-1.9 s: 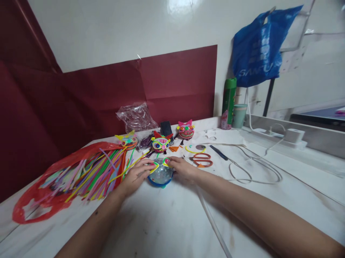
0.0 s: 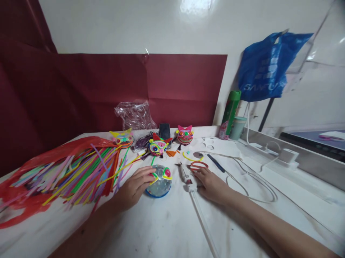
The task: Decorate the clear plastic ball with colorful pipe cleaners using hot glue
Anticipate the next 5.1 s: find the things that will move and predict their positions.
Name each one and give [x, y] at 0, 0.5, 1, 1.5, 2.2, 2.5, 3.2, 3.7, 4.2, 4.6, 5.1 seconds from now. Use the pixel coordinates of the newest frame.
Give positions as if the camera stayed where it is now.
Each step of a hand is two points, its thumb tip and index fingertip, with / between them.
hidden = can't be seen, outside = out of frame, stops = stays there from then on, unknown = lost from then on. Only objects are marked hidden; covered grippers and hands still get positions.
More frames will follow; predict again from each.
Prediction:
white hot glue gun: [187, 179] [205, 167] [191, 192] [189, 193] [189, 194] [189, 194] [189, 194] [188, 194] [202, 183] [199, 167] [195, 173]
right hand: [202, 188]/[192, 176] [204, 175]/[198, 173] [196, 203]/[194, 208] [195, 204]/[194, 208] [194, 204]/[198, 210] [194, 207]/[198, 211] [194, 204]/[196, 209] [193, 204]/[195, 211] [202, 194]/[193, 192] [207, 175]/[200, 169] [202, 177]/[196, 173]

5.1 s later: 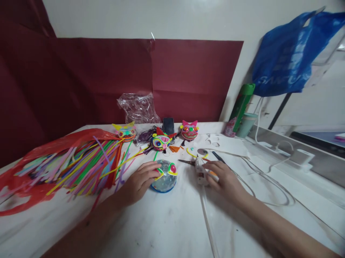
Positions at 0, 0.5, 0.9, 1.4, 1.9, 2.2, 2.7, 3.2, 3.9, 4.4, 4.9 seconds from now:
white hot glue gun: [200, 171] [206, 166] stops
right hand: [207, 175]/[201, 170] [169, 193]/[161, 179] [170, 193]/[163, 177] [170, 193]/[163, 177] [176, 180]/[169, 170] [184, 166]/[180, 160] [179, 171]/[174, 163] [177, 172]/[172, 165] stops

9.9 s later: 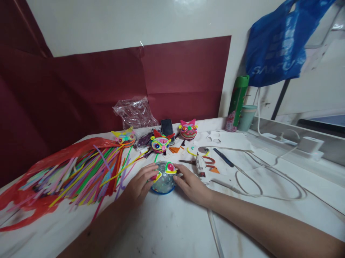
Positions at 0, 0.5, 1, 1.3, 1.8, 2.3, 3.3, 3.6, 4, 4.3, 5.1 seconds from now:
right hand: [174, 177]/[170, 166] [175, 177]/[170, 166] [174, 177]/[170, 166] [174, 177]/[170, 166] [174, 177]/[170, 166] [174, 176]/[170, 164] [177, 174]/[172, 162] [171, 192]/[162, 178] [169, 191]/[161, 176] [171, 188]/[162, 172] [171, 183]/[170, 166]

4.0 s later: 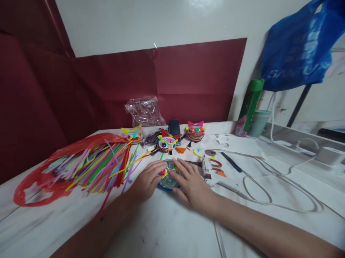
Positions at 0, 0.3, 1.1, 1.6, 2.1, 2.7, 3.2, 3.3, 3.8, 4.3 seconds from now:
right hand: [174, 188]/[167, 173] [176, 184]/[169, 169] [176, 181]/[176, 165] [176, 180]/[177, 166] [176, 181]/[176, 166] [176, 181]/[175, 165] stops

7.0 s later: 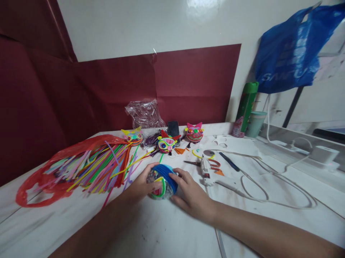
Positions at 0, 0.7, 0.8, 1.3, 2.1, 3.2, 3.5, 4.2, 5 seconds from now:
clear plastic ball with pipe-cleaner eyes and blue band: [163, 181] [162, 180] [161, 180] [170, 173] [166, 178] [163, 186] stops
white hot glue gun: [205, 167] [205, 167] [205, 167] [205, 167] [205, 167] [205, 167] [206, 170] [200, 182] [200, 192]
left hand: [162, 182]/[159, 165] [162, 183]/[158, 163] [161, 182]/[158, 163] [146, 159]/[156, 166] [156, 171]/[158, 165] [160, 183]/[160, 168] [161, 184]/[160, 168] [162, 185]/[161, 168] [162, 187]/[162, 168]
right hand: [175, 196]/[167, 176] [177, 196]/[165, 178] [176, 196]/[166, 177] [177, 173]/[176, 164] [172, 193]/[175, 166] [216, 174]/[210, 168] [218, 181]/[212, 175] [205, 197]/[196, 203] [209, 205]/[216, 210]

